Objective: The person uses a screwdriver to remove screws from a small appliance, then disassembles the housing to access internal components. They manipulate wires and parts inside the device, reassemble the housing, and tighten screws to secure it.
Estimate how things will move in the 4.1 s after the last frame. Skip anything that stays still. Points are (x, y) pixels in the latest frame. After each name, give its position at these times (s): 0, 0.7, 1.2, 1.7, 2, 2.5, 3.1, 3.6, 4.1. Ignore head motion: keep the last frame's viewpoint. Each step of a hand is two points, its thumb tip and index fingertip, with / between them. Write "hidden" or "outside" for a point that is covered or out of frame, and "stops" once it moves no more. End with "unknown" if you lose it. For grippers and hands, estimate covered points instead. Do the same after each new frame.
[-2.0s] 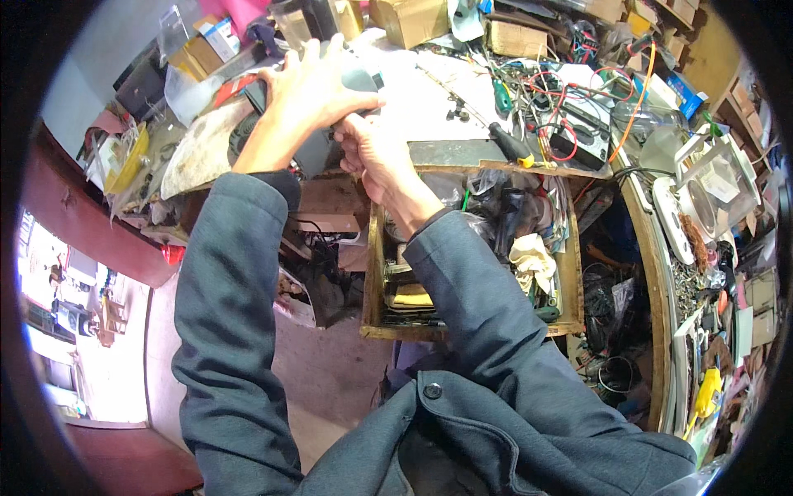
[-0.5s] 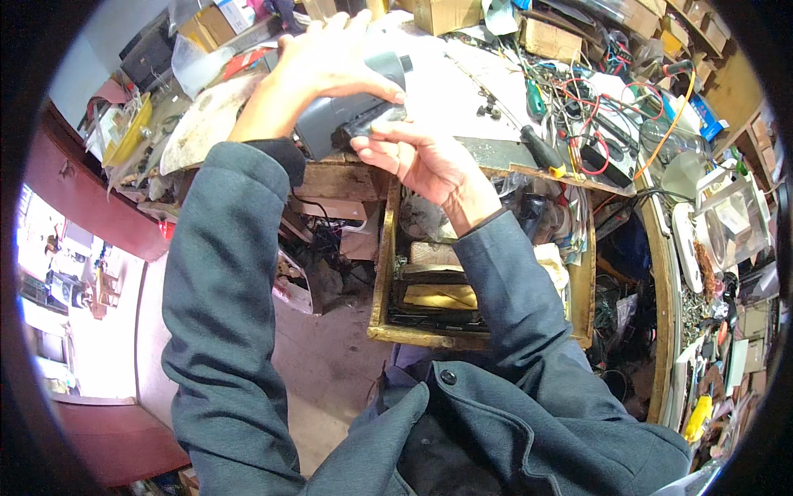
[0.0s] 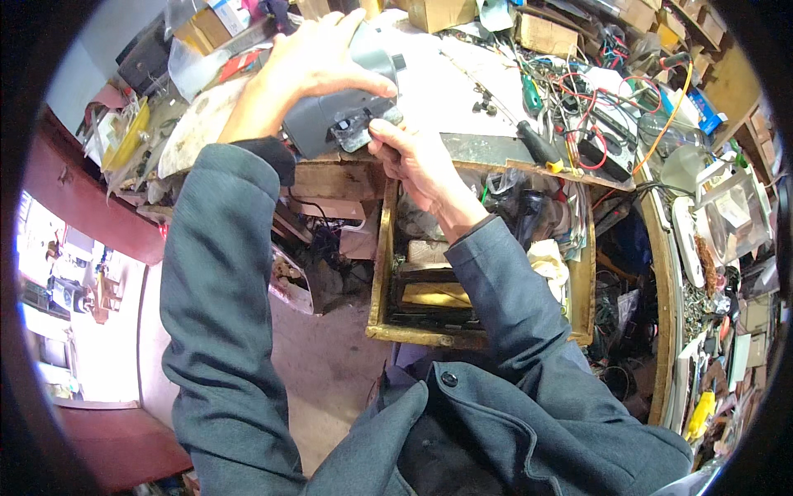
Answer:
gray blender base housing: (337, 97) (329, 93) (328, 92) (314, 83) (308, 84) (313, 84) (311, 85) (317, 75) (310, 84)
dark control panel cover: (364, 128) (365, 150) (364, 153) (356, 136) (354, 133) (358, 136) (364, 147) (373, 128) (374, 143)
left hand: (381, 89)/(353, 9) (370, 78)/(354, 14) (370, 79)/(349, 15) (345, 53)/(345, 14) (343, 50)/(340, 18) (351, 55)/(345, 20) (346, 51)/(346, 19) (338, 36)/(341, 29) (340, 41)/(331, 20)
right hand: (376, 122)/(376, 147) (376, 169)/(376, 191) (377, 174)/(376, 193) (364, 154)/(362, 180) (368, 148)/(364, 177) (373, 155)/(372, 182) (384, 168)/(381, 190) (384, 154)/(383, 182) (394, 169)/(392, 193)

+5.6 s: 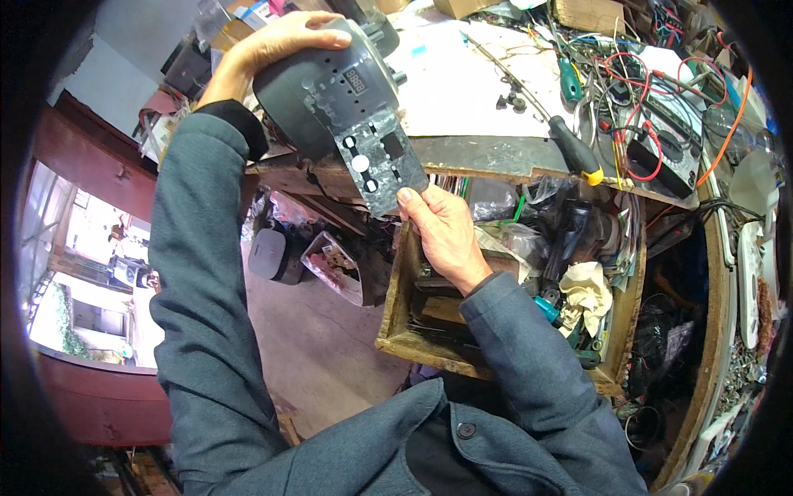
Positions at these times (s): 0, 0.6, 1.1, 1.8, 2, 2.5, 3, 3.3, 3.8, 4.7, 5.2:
gray blender base housing: (325, 87) (329, 82) (332, 84) (333, 86) (334, 88) (339, 91) (340, 93) (339, 98) (347, 93) (347, 96) (338, 93)
dark control panel cover: (382, 161) (382, 149) (384, 154) (386, 156) (387, 156) (388, 156) (380, 147) (385, 153) (369, 107) (376, 106) (372, 113)
left hand: (346, 46)/(348, 20) (354, 39)/(356, 27) (357, 42)/(356, 24) (358, 44)/(355, 22) (360, 45)/(355, 22) (367, 27)/(359, 19) (363, 23)/(361, 20) (357, 31)/(353, 21) (371, 40)/(359, 17) (369, 38)/(368, 19) (297, 60)/(266, 45)
right hand: (406, 191)/(404, 212) (400, 180)/(400, 206) (404, 184)/(408, 209) (405, 184)/(410, 210) (407, 184)/(408, 214) (406, 179)/(408, 202) (379, 207)/(382, 169) (384, 221)/(380, 177) (396, 165)/(370, 146) (356, 109)/(375, 27) (371, 89)/(372, 32)

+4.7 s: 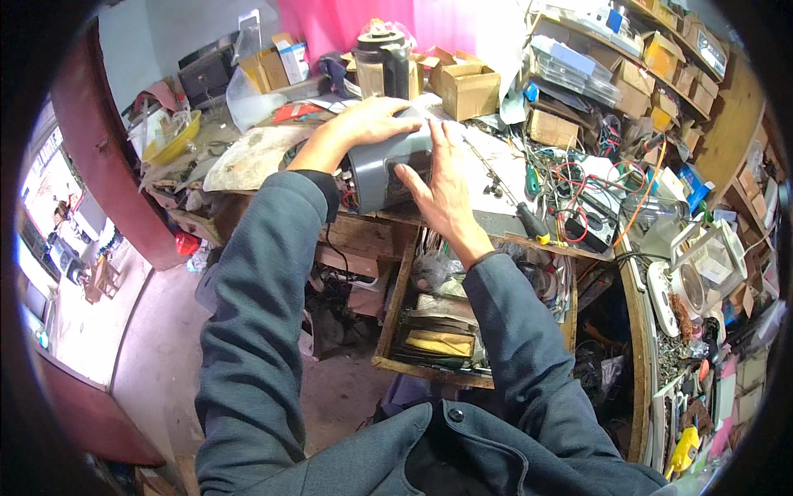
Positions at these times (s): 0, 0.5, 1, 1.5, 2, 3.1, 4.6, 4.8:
gray blender base housing: (390, 161) (387, 157) (385, 153) (378, 168) (403, 171) (401, 172) (388, 151) (384, 150)
black plastic motor shroud: hidden hidden hidden (364, 192) (423, 190) (414, 200) (517, 132) (495, 146)
left hand: (419, 126)/(412, 109) (378, 123)/(342, 98) (392, 193)/(349, 168) (431, 213)/(408, 184) (405, 205)/(402, 167) (387, 199)/(390, 171) (501, 108)/(501, 109) (484, 113)/(483, 117)
right hand: (401, 173)/(433, 122) (412, 162)/(421, 122) (418, 184)/(420, 125) (422, 166)/(429, 129) (451, 149)/(453, 139) (435, 150)/(445, 141) (429, 196)/(448, 172) (423, 204)/(447, 174)

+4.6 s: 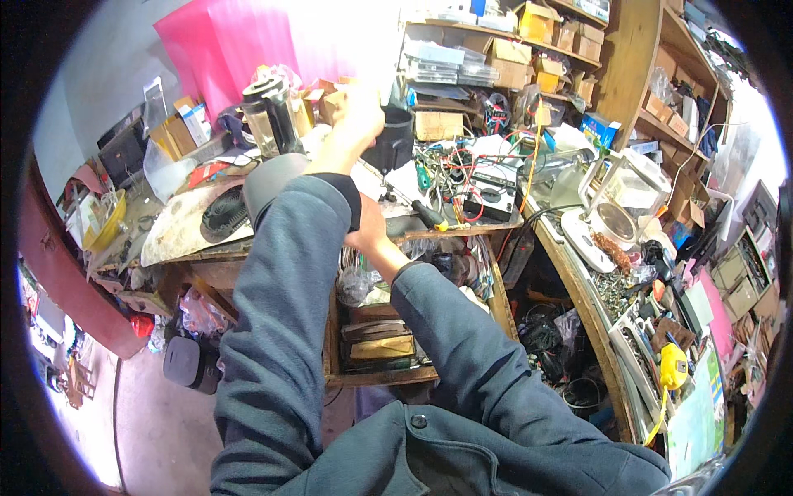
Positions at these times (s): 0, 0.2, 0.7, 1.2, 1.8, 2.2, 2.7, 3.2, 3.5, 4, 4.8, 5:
gray blender base housing: (283, 188) (278, 189) (293, 208) (304, 207) (313, 208) (311, 204) (309, 210) (307, 207) (303, 204) (315, 210) (373, 216) (377, 219)
black plastic motor shroud: (390, 138) (376, 156) stops
electric motor with black fan: hidden hidden (289, 213) (305, 205) (315, 208) (305, 204) (293, 200) (291, 201) (305, 204) hidden hidden hidden
left hand: (376, 120)/(377, 120) (363, 129)/(364, 132) (262, 170)/(247, 147) (269, 213)/(247, 172) (279, 208)/(255, 169) (290, 205)/(268, 162) (286, 209)/(270, 159) (277, 207)/(264, 160) (269, 197)/(257, 162) (329, 226)/(268, 177) (424, 266)/(422, 232) (424, 266)/(434, 238)
right hand: (328, 219)/(340, 192) (324, 227)/(338, 194) (323, 178)/(332, 171) (330, 170)/(338, 166) (376, 214)/(372, 212) (319, 229)/(320, 188) (310, 221)/(311, 195) (308, 217)/(307, 194) (345, 224)/(347, 200) (362, 204)/(364, 191) (449, 193)/(419, 195) (453, 197)/(423, 197)

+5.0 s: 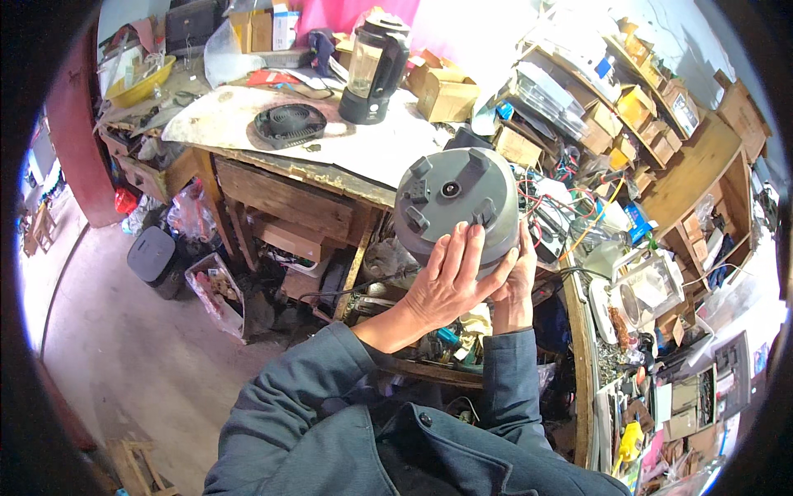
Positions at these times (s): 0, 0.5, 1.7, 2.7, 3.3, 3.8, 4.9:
gray blender base housing: (457, 208) (456, 209) (452, 177) (392, 142) (401, 158) (412, 160) (405, 168)
electric motor with black fan: hidden hidden hidden (382, 137) (396, 158) hidden hidden
left hand: (489, 272)/(514, 252) (487, 273)/(513, 254) (457, 239)/(454, 155) (371, 107)/(362, 90) (402, 114)/(378, 89) (415, 138)/(403, 108) (422, 138)/(421, 117)
right hand: (529, 222)/(499, 209) (527, 223)/(501, 211) (513, 205)/(482, 199) (422, 255)/(427, 256) (422, 258)/(428, 257) (388, 172)/(406, 146) (365, 158)/(367, 151)

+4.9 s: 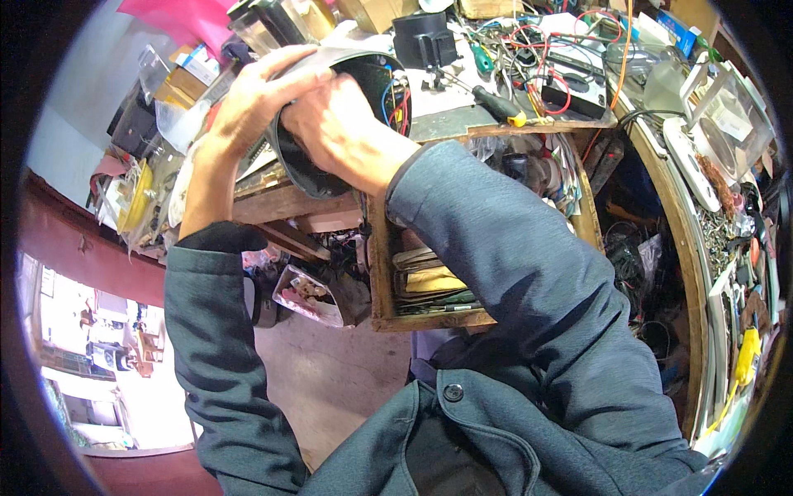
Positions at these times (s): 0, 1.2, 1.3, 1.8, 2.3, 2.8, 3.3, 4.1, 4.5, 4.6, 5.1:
gray blender base housing: (337, 114) (323, 112) (330, 109) (344, 117) (314, 124) (322, 118) (320, 116) (323, 108) (318, 105) stops
electric motor with black fan: hidden (436, 151) (466, 153) (451, 184) (426, 192) (430, 191) (418, 185) stops
long screwdriver with black and yellow handle: (492, 102) (492, 102) (492, 102) (492, 102) (492, 102) (492, 102) (492, 102) (495, 102) (521, 90) (538, 94) (625, 100)
left hand: (320, 75)/(319, 51) (288, 64)/(307, 55) (299, 59)/(313, 50) (319, 78)/(301, 54) (291, 87)/(263, 56) (298, 79)/(286, 56) (298, 80)/(277, 62) (299, 83)/(279, 58) (292, 105)/(267, 73) (299, 112)/(268, 75) (291, 112)/(279, 69)
right hand: (301, 131)/(301, 121) (460, 180)/(486, 117) (476, 187)/(512, 127) (460, 214)/(471, 166) (440, 218)/(446, 170) (443, 216)/(455, 168) (445, 223)/(456, 176) (501, 112)/(508, 97) (532, 82)/(520, 79) (554, 81)/(540, 81) (651, 84)/(635, 80)

